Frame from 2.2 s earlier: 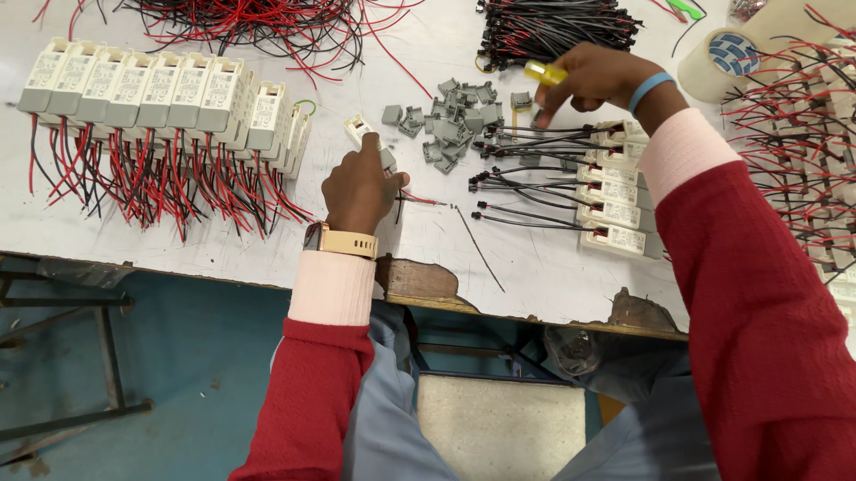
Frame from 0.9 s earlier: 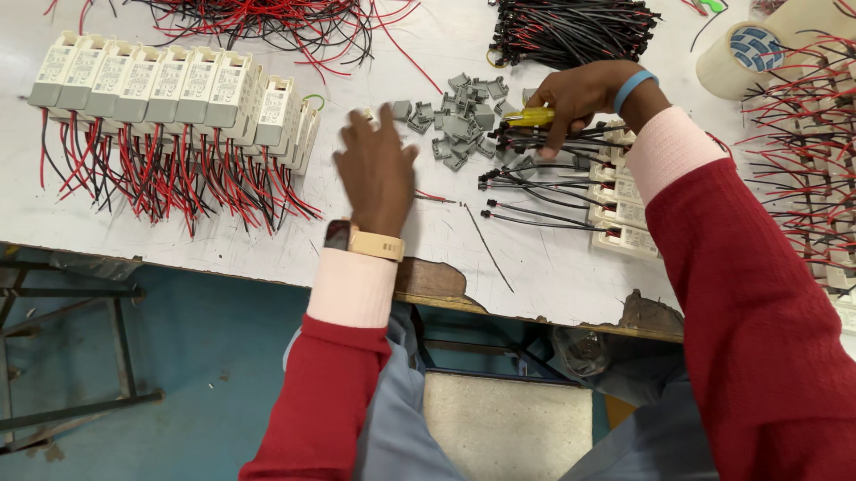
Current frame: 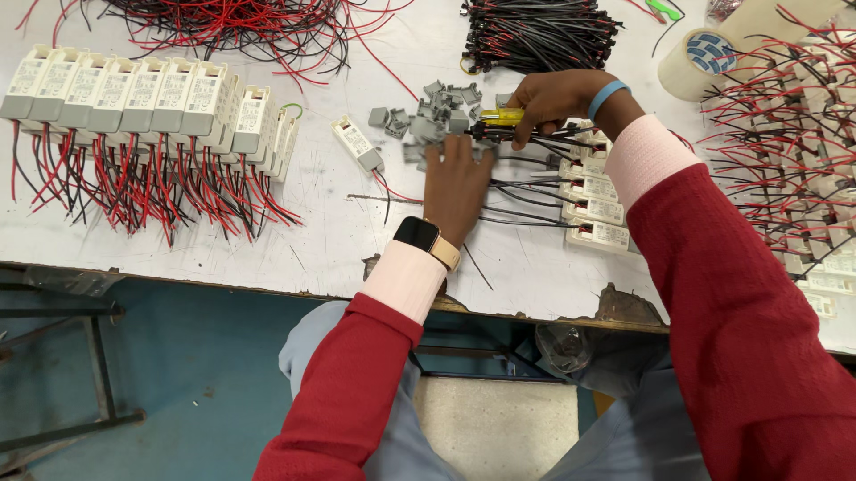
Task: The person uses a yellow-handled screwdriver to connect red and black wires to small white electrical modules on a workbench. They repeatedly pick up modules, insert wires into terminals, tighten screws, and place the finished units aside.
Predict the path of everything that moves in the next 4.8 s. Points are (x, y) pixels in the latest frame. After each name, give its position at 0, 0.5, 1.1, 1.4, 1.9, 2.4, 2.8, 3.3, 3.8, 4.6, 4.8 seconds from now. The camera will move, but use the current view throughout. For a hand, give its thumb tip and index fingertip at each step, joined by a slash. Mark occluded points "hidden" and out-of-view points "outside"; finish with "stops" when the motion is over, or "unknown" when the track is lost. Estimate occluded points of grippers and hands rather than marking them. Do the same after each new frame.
yellow-handled screwdriver: (506, 118) (505, 127) (507, 143) (525, 107) (547, 108) (532, 126) (521, 122) (512, 127) (503, 120) (499, 125) (499, 102)
pile of grey plastic caps: (439, 118) (428, 117) (418, 112) stops
left hand: (476, 171)/(483, 153) (474, 173)/(461, 150) (456, 162)/(444, 147) (479, 179)/(471, 173) (479, 177)/(468, 169) (479, 178)/(467, 172) (501, 191)/(480, 154) (497, 195)/(488, 154) (496, 193)/(495, 154) (505, 200)/(505, 149) (501, 202)/(502, 157)
right hand: (517, 147)/(517, 143) (518, 155)/(521, 149) (529, 172)/(533, 161) (518, 130)/(546, 128) (577, 125)/(565, 102) (547, 146)/(548, 123) (533, 144)/(536, 143) (520, 150)/(532, 149) (513, 151)/(523, 143) (515, 150)/(520, 137) (497, 134)/(505, 128)

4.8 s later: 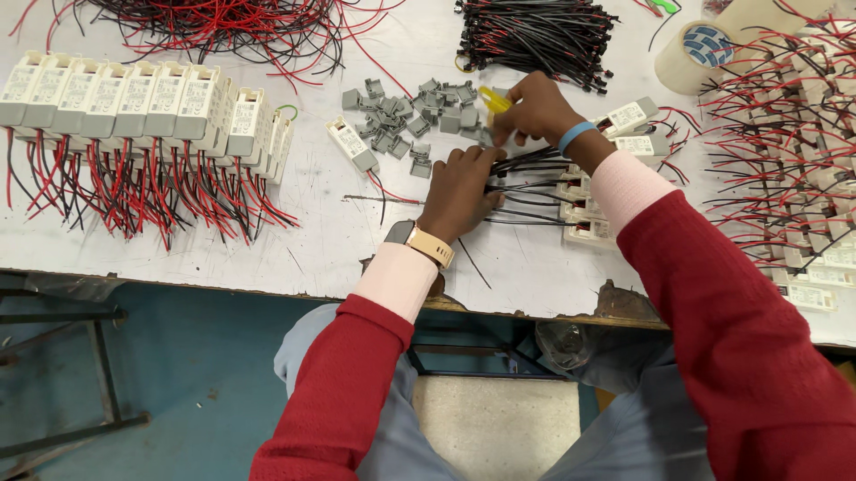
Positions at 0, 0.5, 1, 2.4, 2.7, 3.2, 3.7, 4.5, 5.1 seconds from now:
yellow-handled screwdriver: (498, 100) (498, 93) (488, 75) (609, 241) (578, 265) (559, 271) (588, 250) (608, 209) (698, 203)
white module with grey cap: (352, 146) (352, 146) (352, 146) (570, 262) (550, 269) (541, 271) (562, 268) stops
black connector cable: hidden hidden hidden hidden hidden outside (517, 215) (526, 225) (486, 281)
pile of grey plastic caps: (413, 115) (414, 120) (416, 113) (478, 118) stops
left hand: (500, 200)/(501, 156) (493, 166)/(470, 146) (433, 159)/(447, 128) (552, 274)/(554, 251) (526, 99)/(545, 93) (566, 50)/(564, 50) (545, 216)/(545, 212) (547, 223)/(545, 222) (536, 273)/(532, 267)
right hand: (496, 132)/(504, 126) (494, 118)/(505, 110) (491, 102)/(486, 85) (601, 256)/(601, 235) (576, 280)/(573, 244) (562, 284)/(570, 264) (578, 267)/(580, 240) (574, 220)/(566, 227) (719, 181)/(673, 235)

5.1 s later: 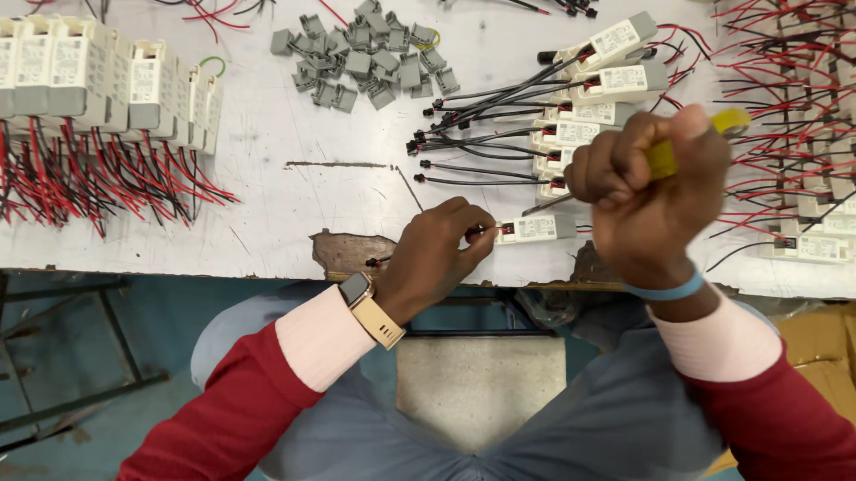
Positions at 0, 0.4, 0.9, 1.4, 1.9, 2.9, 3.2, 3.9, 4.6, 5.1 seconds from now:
yellow-handled screwdriver: (675, 154) (633, 159) (623, 171) (614, 176) (614, 177) (599, 178) (600, 180) (509, 243) (636, 126) (660, 47)
white module with grey cap: (534, 228) (534, 228) (534, 228) (534, 228) (534, 228) (534, 228) (534, 228) (508, 227) (605, 132) (603, 124)
black connector cable: (435, 247) (432, 251) (435, 259) (431, 260) (430, 261) (428, 249) (432, 248) (401, 223) (483, 146) (491, 126)
left hand: (492, 236)/(489, 228) (489, 238)/(480, 236) (488, 238)/(480, 239) (491, 239)/(478, 242) (491, 239)/(476, 244) (490, 240)/(474, 240) (495, 240)/(480, 238) (469, 232)/(462, 227) (414, 147)/(403, 112) (432, 164)/(423, 135)
right hand: (703, 123)/(643, 195) (620, 144)/(604, 207) (616, 157)/(598, 216) (604, 168)/(590, 222) (604, 167)/(589, 222) (572, 183)/(566, 220) (574, 183)/(563, 220) (500, 263)/(505, 214) (611, 144)/(635, 98) (654, 61)/(649, 18)

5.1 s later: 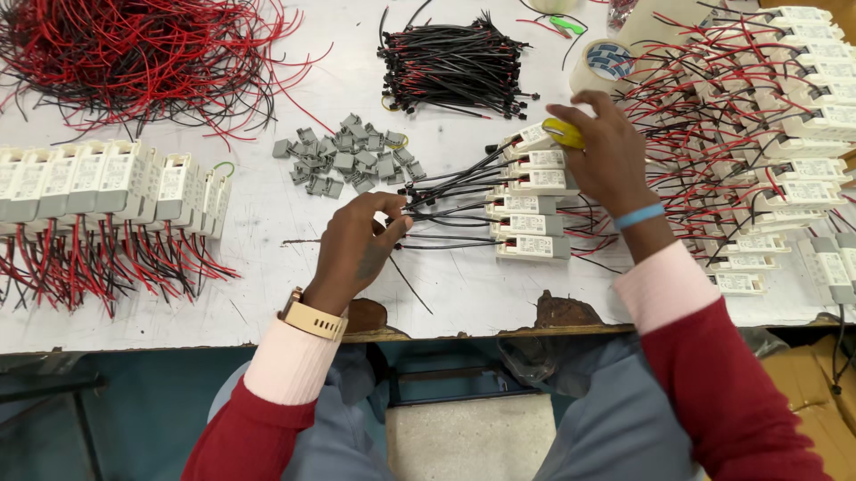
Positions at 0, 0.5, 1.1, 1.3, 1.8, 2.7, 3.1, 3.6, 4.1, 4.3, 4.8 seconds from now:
yellow-handled screwdriver: (564, 134) (565, 137) (469, 103) (463, 90) (559, 234) (577, 207) (549, 221) (523, 240) (532, 226) (528, 228) (524, 229)
white module with grey cap: (173, 188) (173, 188) (173, 188) (173, 188) (203, 194) (454, 298) (490, 288) (479, 289) stops
black connector cable: hidden hidden hidden hidden (456, 172) (478, 190) (462, 223) (411, 258) (426, 268) (432, 260) (430, 262)
left hand: (411, 222)/(403, 203) (412, 222)/(403, 210) (329, 188)/(329, 177) (330, 185)/(324, 169) (230, 206)/(222, 188) (443, 306)/(450, 273) (487, 311)/(463, 285) (473, 266)/(467, 244) (463, 253)/(461, 244) stops
right hand: (563, 143)/(552, 117) (549, 142)/(555, 128) (481, 117)/(481, 98) (462, 104)/(472, 87) (514, 235)/(516, 227) (530, 211)/(526, 206) (508, 231)/(502, 221) (488, 259)/(485, 250) (491, 240)/(486, 241) (489, 241)/(481, 242) (482, 241)/(479, 249)

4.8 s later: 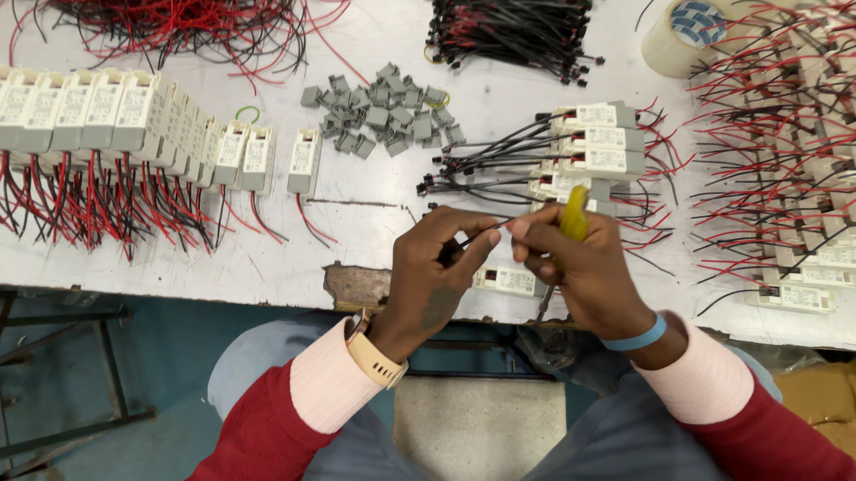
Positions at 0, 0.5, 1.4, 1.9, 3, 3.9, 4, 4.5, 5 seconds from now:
yellow-handled screwdriver: (574, 218) (517, 272) (559, 251) (596, 178) (583, 212) (562, 271) (568, 267) (601, 229) (641, 231)
black connector cable: (457, 244) (443, 251) (420, 278) (420, 278) (423, 280) (425, 284) (426, 285) (426, 278) (426, 294)
left hand: (494, 239)/(492, 228) (482, 248)/(482, 236) (484, 287)/(480, 279) (485, 287)/(481, 279) (486, 292)/(491, 266) (496, 293)/(482, 271) (496, 294)/(482, 271) (491, 271)/(490, 248) (485, 292)/(479, 291)
right hand: (522, 227)/(516, 235) (517, 299)/(506, 259) (557, 268)/(557, 240) (594, 195)/(595, 167) (580, 225)/(590, 203) (576, 289)/(576, 260) (582, 283)/(583, 258) (576, 245)/(594, 226) (656, 220)/(609, 262)

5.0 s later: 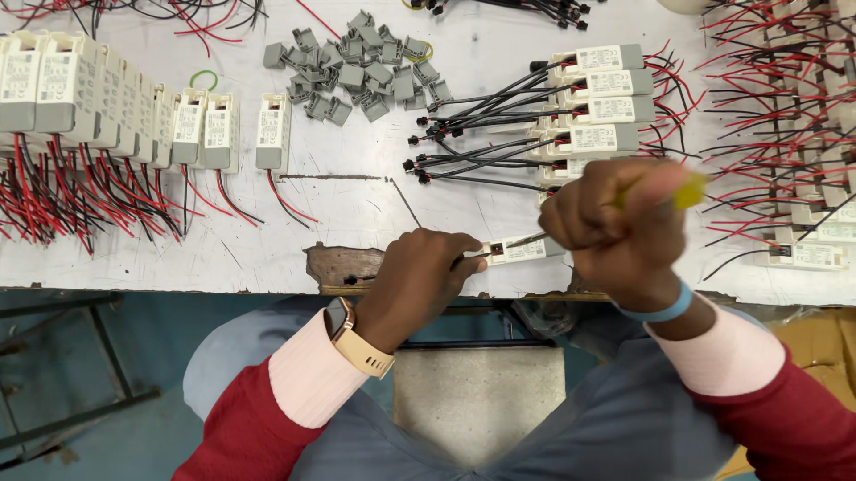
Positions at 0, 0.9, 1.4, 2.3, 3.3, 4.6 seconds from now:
yellow-handled screwdriver: (662, 195) (616, 236) (600, 233) (591, 236) (565, 247) (583, 208)
right hand: (683, 183)/(620, 229) (615, 246)/(600, 259) (529, 247)/(574, 255) (537, 274)/(582, 242) (515, 282)/(556, 249) (530, 248)/(573, 226)

